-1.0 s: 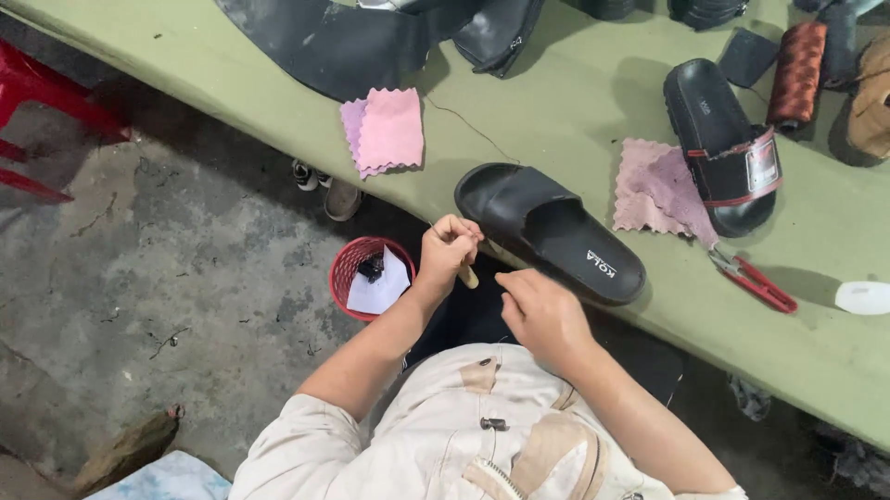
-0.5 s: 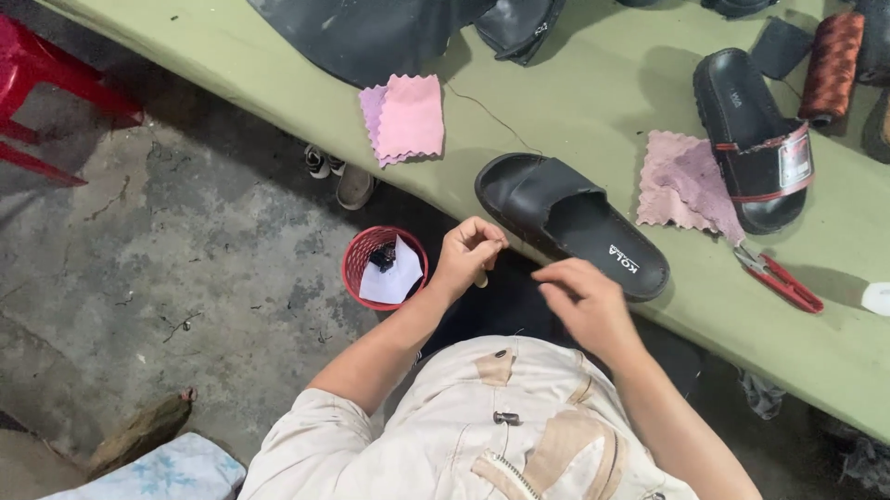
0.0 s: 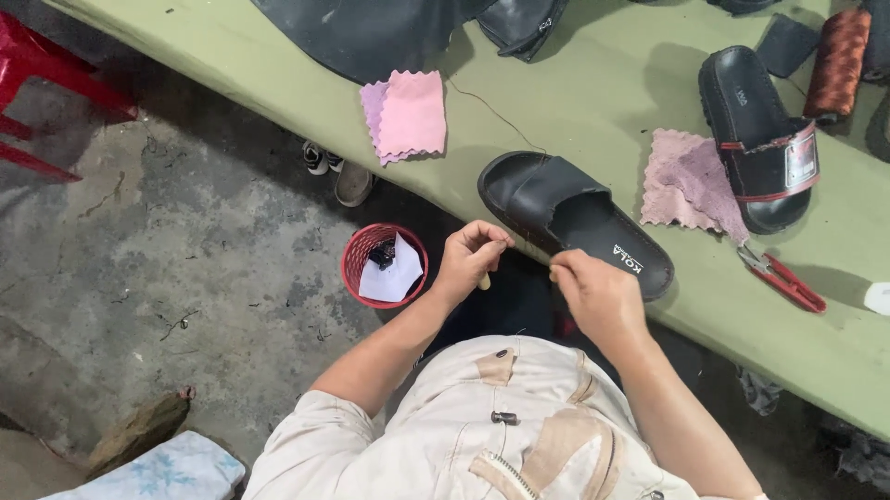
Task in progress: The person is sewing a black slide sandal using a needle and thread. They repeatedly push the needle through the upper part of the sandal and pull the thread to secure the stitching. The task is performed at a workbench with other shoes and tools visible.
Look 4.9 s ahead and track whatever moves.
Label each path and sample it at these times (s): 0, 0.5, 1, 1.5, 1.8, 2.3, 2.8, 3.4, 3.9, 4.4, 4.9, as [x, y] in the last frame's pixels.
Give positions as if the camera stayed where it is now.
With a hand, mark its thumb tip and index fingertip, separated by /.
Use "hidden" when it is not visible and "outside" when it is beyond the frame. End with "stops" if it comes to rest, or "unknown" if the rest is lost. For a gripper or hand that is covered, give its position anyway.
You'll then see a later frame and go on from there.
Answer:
wooden-handled sewing awl: [484, 276] hidden hidden hidden hidden hidden [493, 255] [488, 268] [483, 279] [482, 267] [466, 258]
brown sewing thread: [528, 251] [520, 244] [531, 237] [521, 233] [519, 229] [516, 232] [517, 230] [515, 229] [520, 229] [515, 232] [512, 227]
left hand: [504, 243]/[503, 241] [508, 242]/[508, 241] [515, 236]/[513, 235] [513, 242]/[513, 241] [512, 242]/[513, 242] [507, 239]/[510, 241] [509, 243]/[513, 242] [503, 229]/[510, 232] [513, 231]/[518, 228] [499, 219]/[505, 219] [495, 212]/[491, 207]
right hand: [553, 265]/[555, 265] [535, 240]/[544, 243] [549, 251]/[548, 245] [533, 239]/[533, 239] [524, 236]/[527, 240] [519, 239]/[516, 233] [523, 236]/[517, 235] [520, 237]/[512, 238] [524, 235]/[516, 235] [527, 239]/[521, 240] [528, 241]/[523, 242]

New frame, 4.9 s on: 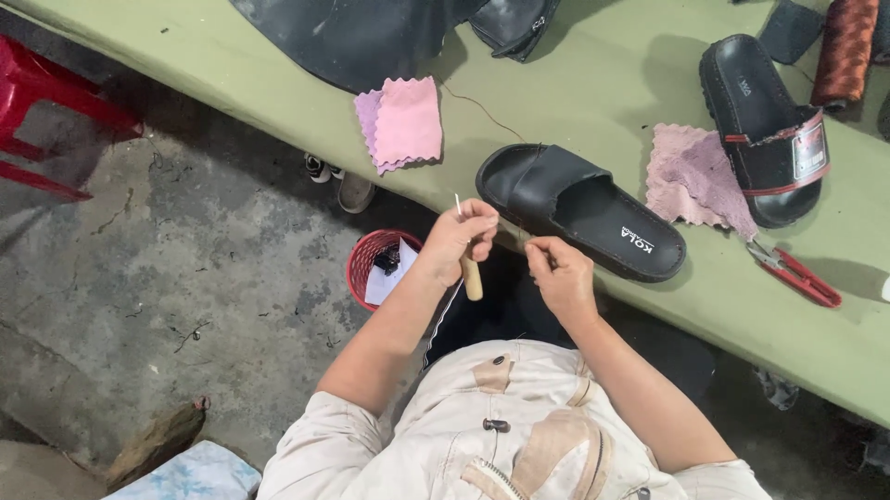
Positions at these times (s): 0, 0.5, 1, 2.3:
wooden-handled sewing awl: [469, 267] [429, 255] hidden hidden
left hand: [497, 219]/[493, 214] [462, 203]/[460, 196] [483, 203]/[496, 198] [485, 182]/[503, 180]
right hand: [532, 248]/[527, 248] [589, 232]/[569, 214] [564, 215]/[540, 207] [574, 230]/[573, 226]

